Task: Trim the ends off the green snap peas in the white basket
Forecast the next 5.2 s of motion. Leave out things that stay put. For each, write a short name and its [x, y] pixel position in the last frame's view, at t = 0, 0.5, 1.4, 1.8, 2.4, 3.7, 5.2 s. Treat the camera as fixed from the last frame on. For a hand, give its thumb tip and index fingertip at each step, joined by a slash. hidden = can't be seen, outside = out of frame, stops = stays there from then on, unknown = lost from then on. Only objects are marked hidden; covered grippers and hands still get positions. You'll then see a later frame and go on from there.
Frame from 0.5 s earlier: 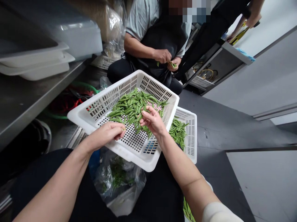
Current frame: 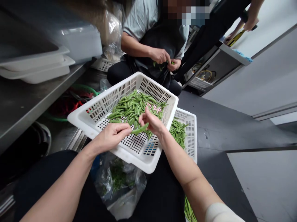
green snap pea pod: [140, 129] [141, 115] hidden hidden hidden hidden hidden
green snap pea pod: hidden hidden [138, 117] [133, 119] [135, 124] [136, 129] [142, 134]
left hand: [132, 128]/[122, 136] [119, 114]/[118, 120] [129, 124]/[129, 126] [130, 126]/[127, 131] [131, 128]/[133, 133] [128, 117]/[121, 127] [121, 122]/[120, 127]
right hand: [143, 107]/[140, 121] [143, 106]/[143, 110] [137, 115]/[137, 112] [134, 112]/[134, 114] [132, 112]/[134, 119] [133, 123]/[131, 128] [132, 127]/[138, 131]

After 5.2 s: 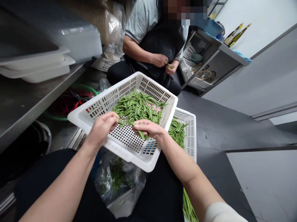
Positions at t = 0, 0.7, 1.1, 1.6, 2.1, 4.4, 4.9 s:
green snap pea pod: [141, 133] [132, 117] hidden hidden hidden hidden hidden
green snap pea pod: hidden hidden [122, 123] [125, 122] [131, 119] hidden hidden
left hand: [120, 121]/[119, 126] [117, 110]/[110, 121] [102, 111]/[101, 110] [119, 122]/[114, 128] [121, 122]/[118, 126] [120, 194]/[123, 197] [124, 128]/[120, 135]
right hand: [131, 126]/[138, 131] [128, 107]/[129, 113] [124, 124]/[123, 123] [126, 124]/[127, 126] [131, 115]/[132, 116] [129, 134]/[129, 135] [125, 128]/[125, 130]

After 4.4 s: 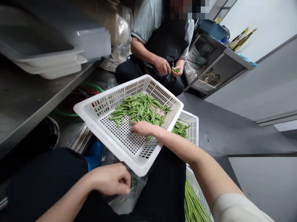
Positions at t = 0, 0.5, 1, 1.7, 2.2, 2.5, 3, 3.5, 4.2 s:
green snap pea pod: [132, 125] [131, 122] [145, 114] [132, 116] hidden hidden hidden hidden hidden
green snap pea pod: hidden hidden hidden hidden hidden [138, 117] [138, 121] [147, 122] [133, 117]
left hand: [125, 188]/[127, 191] [130, 125]/[126, 131] [132, 123]/[131, 128] [130, 112]/[127, 120] [125, 114]/[121, 119] [125, 120]/[122, 122] [137, 126]/[132, 131] [121, 115]/[120, 118] [134, 113]/[129, 120]
right hand: [133, 132]/[133, 133] [132, 125]/[131, 127] [147, 105]/[148, 109] [128, 120]/[133, 121] [137, 116]/[138, 115] [136, 115]/[141, 117] [134, 109]/[140, 114] [138, 115]/[140, 119] [133, 120]/[135, 125]

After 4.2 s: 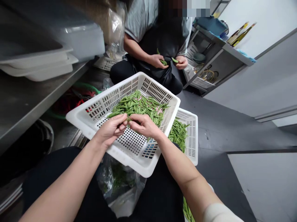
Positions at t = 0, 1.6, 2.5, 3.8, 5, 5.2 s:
green snap pea pod: [129, 119] [132, 123] [147, 113] hidden hidden hidden
left hand: [130, 115]/[124, 123] [126, 122]/[123, 130] [128, 131]/[124, 136] [101, 107]/[101, 109] [129, 120]/[124, 122] [129, 119]/[124, 122]
right hand: [129, 123]/[131, 128] [129, 127]/[130, 128] [143, 109]/[140, 111] [111, 122]/[112, 123] [125, 131]/[127, 130] [125, 124]/[126, 124]

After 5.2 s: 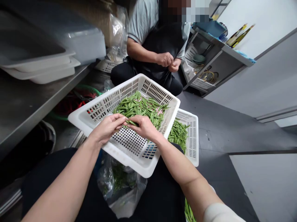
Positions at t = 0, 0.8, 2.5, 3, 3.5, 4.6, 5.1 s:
green snap pea pod: [131, 122] [148, 111] [148, 119] hidden hidden hidden hidden
green snap pea pod: hidden hidden hidden hidden [133, 124] [139, 128] [130, 122]
left hand: [129, 120]/[124, 123] [123, 125]/[122, 129] unknown
right hand: [125, 126]/[127, 125] [143, 109]/[141, 110] [147, 110]/[146, 114] [182, 118]/[182, 117] [135, 128]/[136, 130] [134, 124]/[136, 126] [127, 127]/[133, 128]

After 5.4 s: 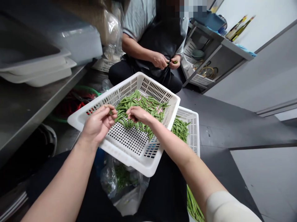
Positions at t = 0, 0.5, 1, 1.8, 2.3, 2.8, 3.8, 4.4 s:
green snap pea pod: hidden [125, 120] [128, 120] [146, 111] [140, 120] [135, 108] hidden hidden
left hand: [110, 110]/[112, 108] [112, 113]/[111, 117] [126, 120]/[123, 126] [130, 127]/[127, 131] [132, 123]/[126, 130] [109, 108]/[107, 113] [132, 127]/[125, 134] [127, 127]/[126, 132]
right hand: [128, 112]/[125, 115] [124, 123]/[126, 122] [128, 123]/[130, 122] [143, 106]/[148, 108] [135, 107]/[137, 123] [128, 103]/[129, 105] [129, 120]/[136, 119] [131, 125]/[133, 123]

